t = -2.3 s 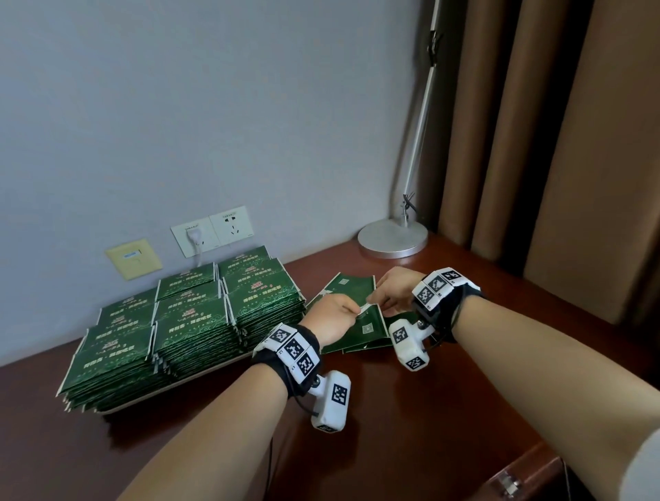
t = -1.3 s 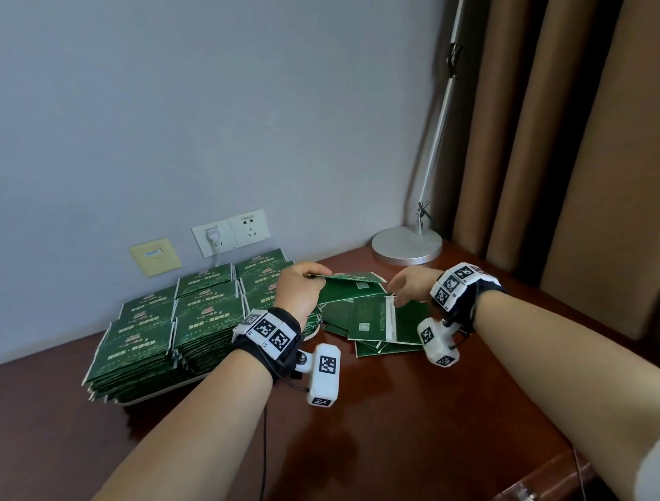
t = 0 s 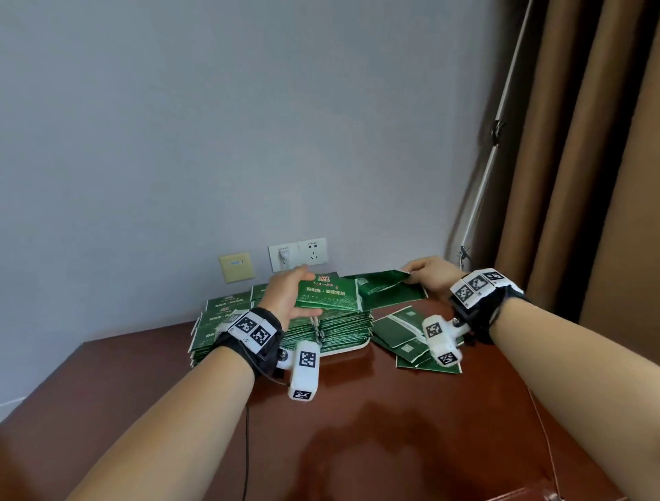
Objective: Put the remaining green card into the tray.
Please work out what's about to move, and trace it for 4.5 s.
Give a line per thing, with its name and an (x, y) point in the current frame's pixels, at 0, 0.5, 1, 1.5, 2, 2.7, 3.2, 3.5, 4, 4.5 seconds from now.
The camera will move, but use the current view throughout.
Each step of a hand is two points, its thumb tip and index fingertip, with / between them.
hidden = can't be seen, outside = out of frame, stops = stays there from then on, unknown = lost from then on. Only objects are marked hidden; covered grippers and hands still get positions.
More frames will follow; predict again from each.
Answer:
green card packet: (328, 293) (226, 294) (217, 288) (221, 294) (228, 299) stops
green card packet: (387, 288) (313, 275) (312, 268) (318, 272) (313, 278) stops
left hand: (309, 268)/(317, 275) (207, 296)/(210, 285) (201, 288)/(201, 279) (205, 295)/(207, 284) (210, 299)/(216, 296) (301, 265)/(305, 257) (406, 302)/(411, 295) (416, 318)/(420, 312) (416, 318)/(423, 318) (424, 321)/(431, 319)
right hand: (409, 287)/(397, 284) (321, 273)/(322, 273) (319, 267)/(321, 253) (326, 270)/(328, 262) (323, 272)/(327, 262) (374, 272)/(376, 266) (437, 298)/(436, 294) (440, 298)/(439, 302) (433, 309)/(432, 303) (437, 319)/(434, 303)

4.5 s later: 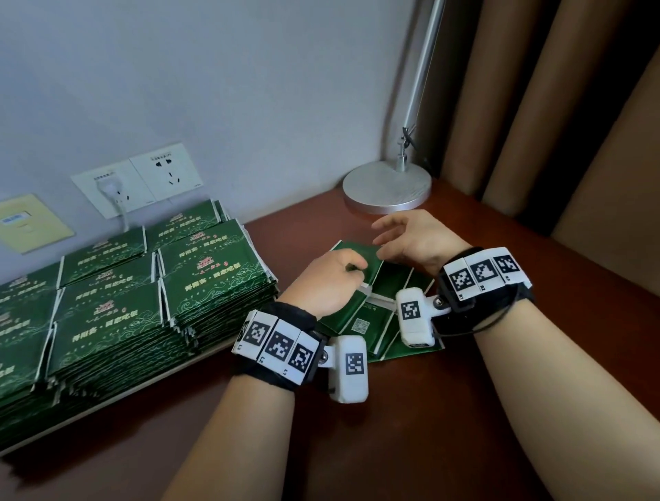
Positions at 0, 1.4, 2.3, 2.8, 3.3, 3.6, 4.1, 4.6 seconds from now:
green card packet: (349, 284) (346, 301) (351, 312) (361, 314) (361, 319) (313, 307) (5, 280) (12, 290)
green card packet: (377, 302) (377, 302) (388, 301) (376, 286) (385, 277) (327, 241) (132, 209) (165, 212)
left hand: (359, 270)/(369, 261) (339, 273)/(348, 269) (335, 283)/(349, 286) (358, 317)/(346, 269) (346, 317)/(345, 293) (302, 291)/(306, 275) outside outside
right hand: (378, 258)/(373, 232) (391, 255)/(389, 244) (379, 261)/(379, 259) (390, 290)/(395, 264) (395, 276)/(395, 256) (351, 226)/(351, 213) (193, 195)/(184, 168) (187, 196)/(192, 181)

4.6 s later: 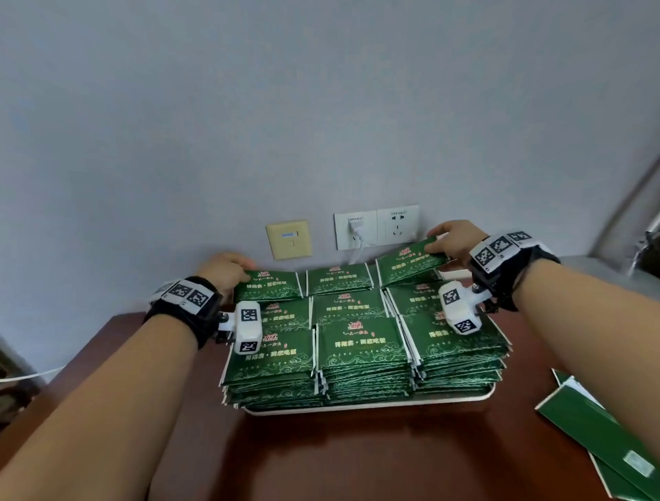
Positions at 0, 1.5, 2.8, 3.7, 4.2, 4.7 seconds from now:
green card packet: (410, 261) (397, 268) stops
green card packet: (598, 426) (598, 426) outside outside outside (659, 321)
green card packet: (619, 483) (619, 483) (616, 439) (644, 452) (624, 447) (566, 371)
left hand: (242, 285)/(252, 273) (586, 357)/(605, 346) (619, 424)/(595, 376) outside/(659, 424) (641, 483)/(600, 403) (548, 370)/(552, 321)
right hand: (422, 251)/(424, 240) outside outside outside outside outside

